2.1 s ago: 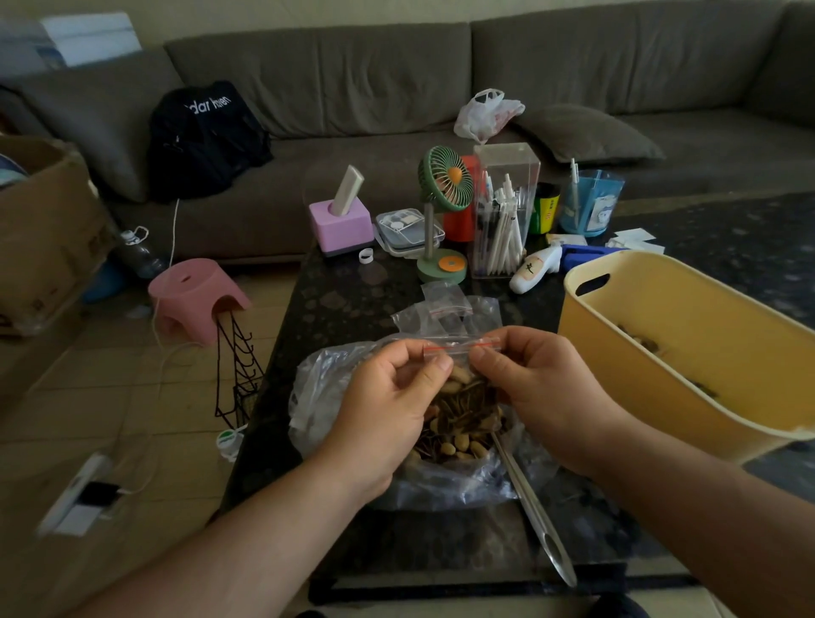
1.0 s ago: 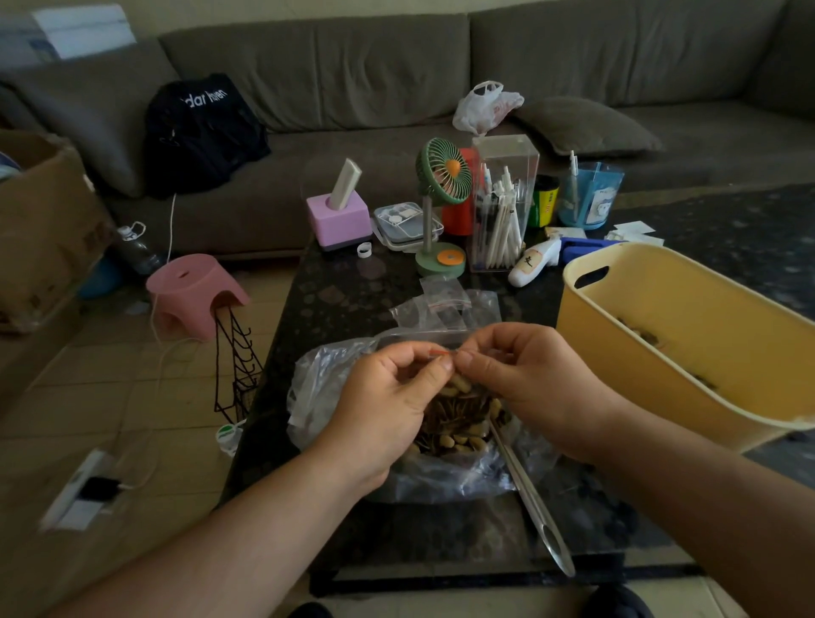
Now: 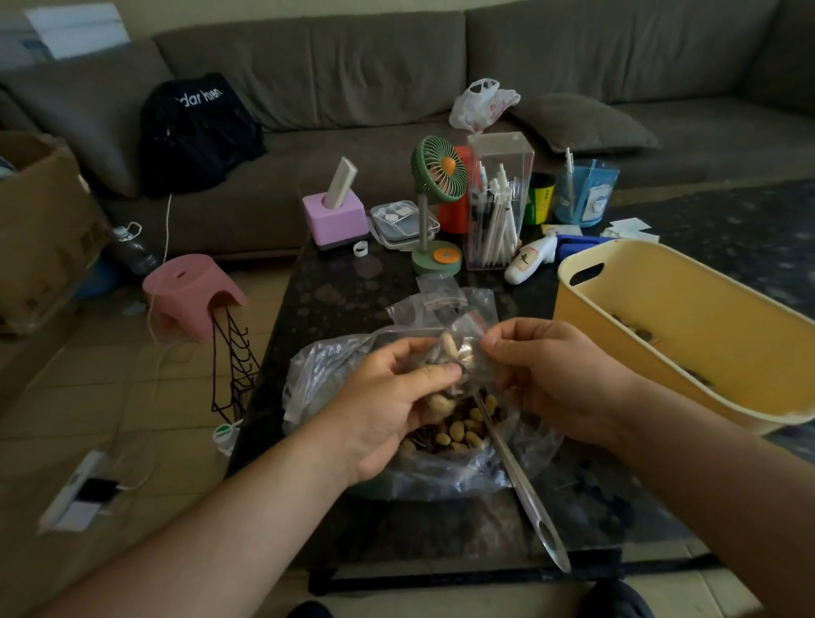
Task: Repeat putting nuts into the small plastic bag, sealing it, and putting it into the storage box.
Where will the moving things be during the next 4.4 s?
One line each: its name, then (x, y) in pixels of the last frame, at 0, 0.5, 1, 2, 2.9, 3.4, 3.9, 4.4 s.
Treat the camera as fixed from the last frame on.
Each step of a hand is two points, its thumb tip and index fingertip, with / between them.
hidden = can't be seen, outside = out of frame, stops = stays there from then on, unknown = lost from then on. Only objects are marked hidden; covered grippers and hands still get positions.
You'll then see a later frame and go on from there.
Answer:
small zip bag of nuts: (453, 364) (441, 362) (456, 374) (464, 376) (677, 244) (666, 370) (641, 368) (620, 330)
yellow storage box: (688, 339) (688, 339) (688, 339) (688, 339) (688, 354) (716, 345) (713, 351) (677, 347)
left hand: (460, 375)/(453, 350) (446, 353)/(439, 331) (456, 387)/(451, 354) (461, 380)/(453, 347) (609, 286)/(576, 300) (630, 327)/(608, 315) (634, 337)/(604, 324) (619, 321)/(588, 318)
right hand: (481, 348)/(477, 351) (468, 354)/(453, 346) (467, 363)/(451, 360) (464, 358)/(449, 359) (667, 244)/(662, 238) (661, 359)/(648, 332) (651, 407)/(642, 357) (639, 364)/(627, 358)

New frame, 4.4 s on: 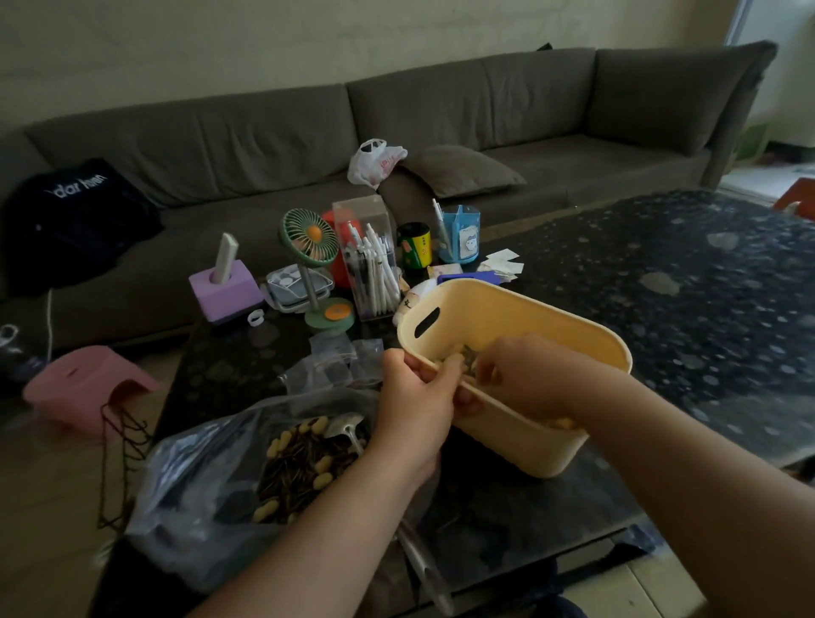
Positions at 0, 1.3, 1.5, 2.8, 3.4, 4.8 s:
small zip bag with red seal: hidden (293, 350) (275, 380) (304, 448) (285, 459) (267, 549)
yellow storage box: (514, 370) (530, 358) stops
left hand: (458, 358)/(435, 359) (277, 384)/(274, 374) (277, 378)/(285, 377) (332, 488)/(311, 409) (318, 472)/(301, 428) (301, 565)/(314, 522)
right hand: (487, 391)/(480, 387) (301, 335)/(296, 333) (282, 399)/(280, 393) (319, 455)/(313, 423) (301, 447)/(287, 439) (366, 441)/(333, 429)

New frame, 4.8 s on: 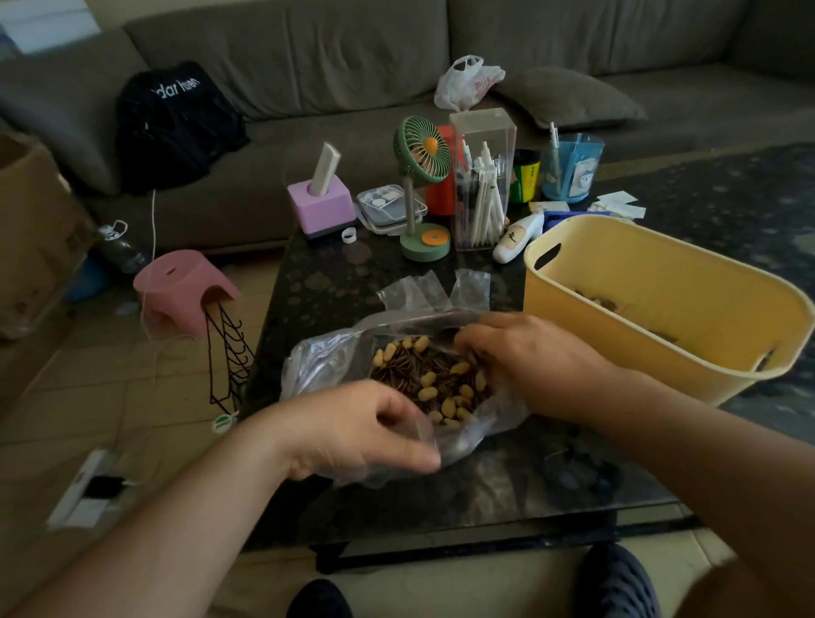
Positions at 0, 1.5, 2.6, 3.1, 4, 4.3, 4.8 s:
small zip bag with red seal: (401, 440) (399, 378) (420, 364) (432, 367) (427, 366) (426, 365) (387, 332)
metal ladle: hidden (473, 300) (555, 239) (529, 248) (497, 256) (495, 263) (505, 275)
left hand: (442, 459)/(438, 426) (431, 360)/(418, 362) (457, 386)/(428, 326) (469, 392)/(444, 339) (458, 387)/(434, 337) (461, 385)/(434, 333) (416, 339)/(390, 286)
right hand: (483, 363)/(452, 347) (455, 326)/(466, 345) (516, 267)/(508, 292) (495, 281)/(491, 304) (470, 289)/(470, 303) (469, 289)/(465, 299) (491, 301)/(494, 319)

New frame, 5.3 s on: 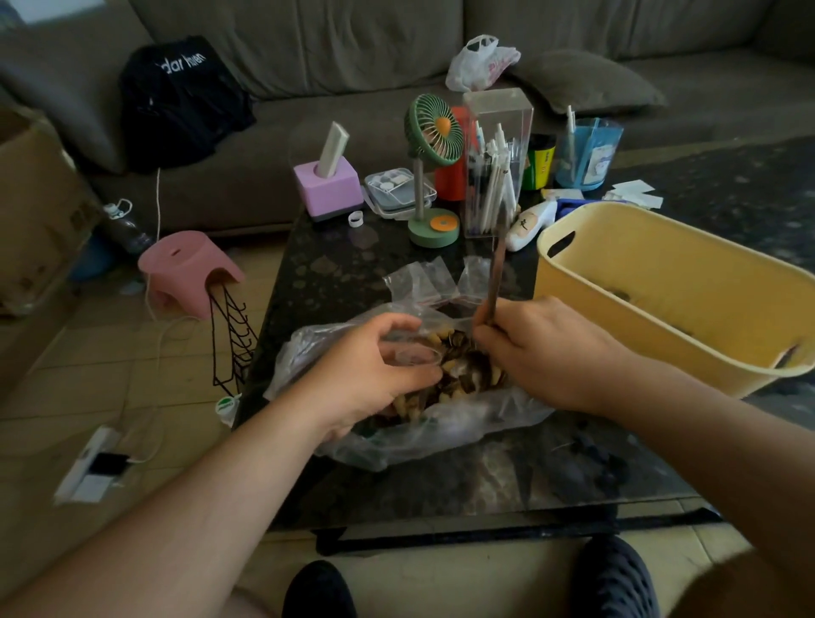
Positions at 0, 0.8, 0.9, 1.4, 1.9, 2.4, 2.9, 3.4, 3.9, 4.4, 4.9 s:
small zip bag with red seal: (410, 358) (406, 352) (415, 351) (424, 354) (421, 355) (404, 357) (387, 365) (439, 344) (459, 327) (466, 332) (462, 339)
metal ladle: (494, 287) (563, 247) (566, 236) (506, 239) (495, 263) (536, 279) (512, 396) (517, 430) stops
left hand: (441, 374)/(425, 322) (432, 381)/(422, 312) (444, 380)/(428, 307) (452, 375)/(432, 292) (446, 373)/(423, 284) (432, 371)/(412, 288) (400, 339)/(398, 341) (404, 327)/(413, 313) (472, 355)/(460, 320) (470, 370)/(466, 331) (459, 365)/(460, 335)
right hand: (476, 322)/(480, 341) (526, 276)/(514, 294) (531, 260)/(525, 289) (476, 273)/(474, 285) (464, 290)/(464, 298) (486, 296)/(473, 298) (492, 365)/(439, 333) (480, 342)/(456, 329) (468, 323)/(463, 311) (465, 348)/(455, 334) (465, 358)/(451, 331)

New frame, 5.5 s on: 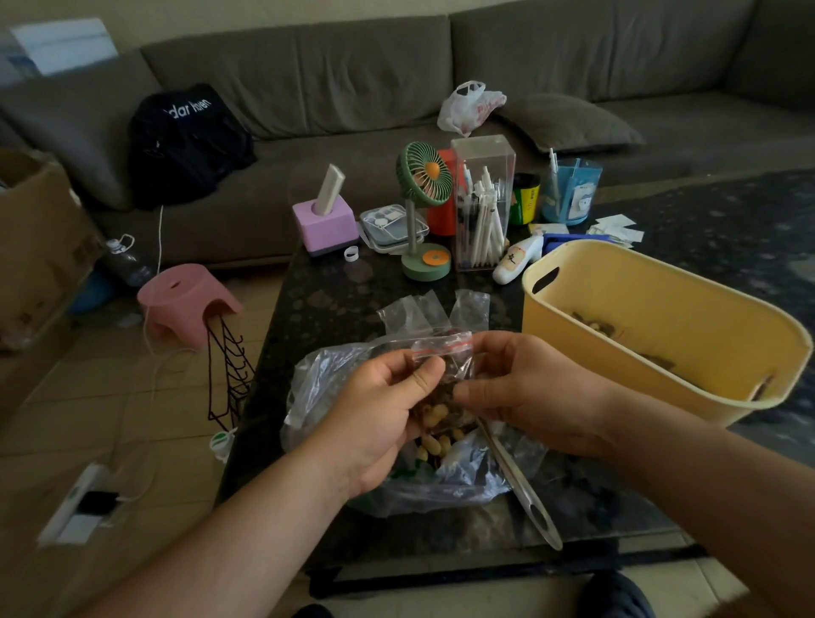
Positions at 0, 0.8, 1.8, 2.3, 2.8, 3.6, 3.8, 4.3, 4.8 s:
left hand: (440, 367)/(447, 359) (411, 347)/(423, 344) (411, 346)/(430, 346) (418, 349)/(436, 350) (425, 351)/(443, 352) stops
right hand: (457, 397)/(442, 363) (467, 346)/(458, 354) (459, 345)/(456, 354) (449, 348)/(448, 355) (442, 348)/(443, 359) (441, 351)/(439, 356) (440, 353)/(437, 360) (441, 356)/(442, 357) (444, 358)/(453, 355)

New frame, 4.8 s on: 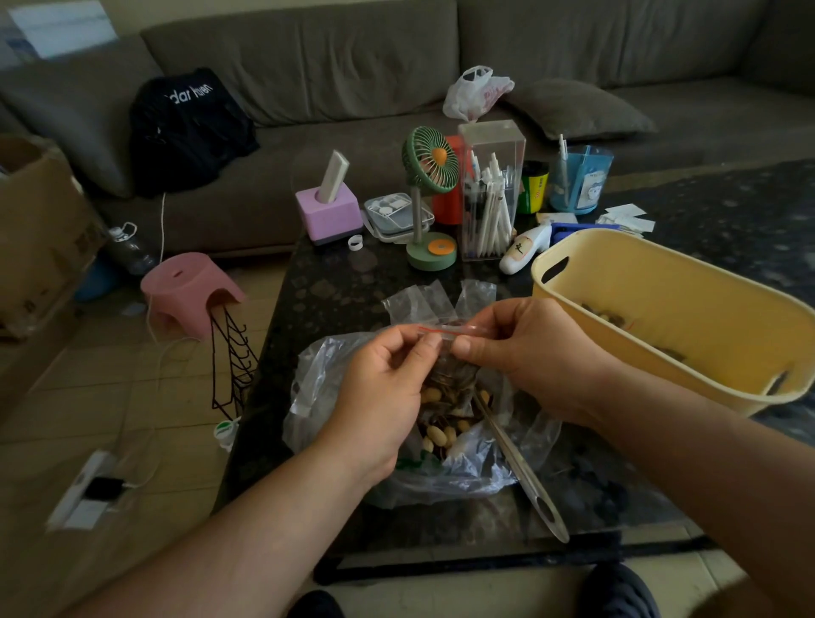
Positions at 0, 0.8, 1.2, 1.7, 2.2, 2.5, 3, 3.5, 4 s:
small zip bag with red seal: (447, 370) (478, 363) (455, 356) (451, 365) (465, 371) (471, 378) (464, 354) (462, 344) (485, 307)
left hand: (434, 339)/(446, 341) (467, 365)/(468, 339) (435, 331)/(437, 315) (438, 345)/(437, 325) (454, 366)/(457, 332) (463, 365)/(458, 338) (462, 360)/(459, 337) (463, 358)/(460, 330) (502, 334)/(490, 308)
right hand: (452, 348)/(461, 345) (478, 314)/(478, 330) (471, 327)/(467, 342) (457, 345)/(448, 343) (464, 341)/(457, 341) (454, 342)/(453, 346) (473, 344)/(455, 336) (467, 350)/(456, 322) (499, 288)/(480, 311)

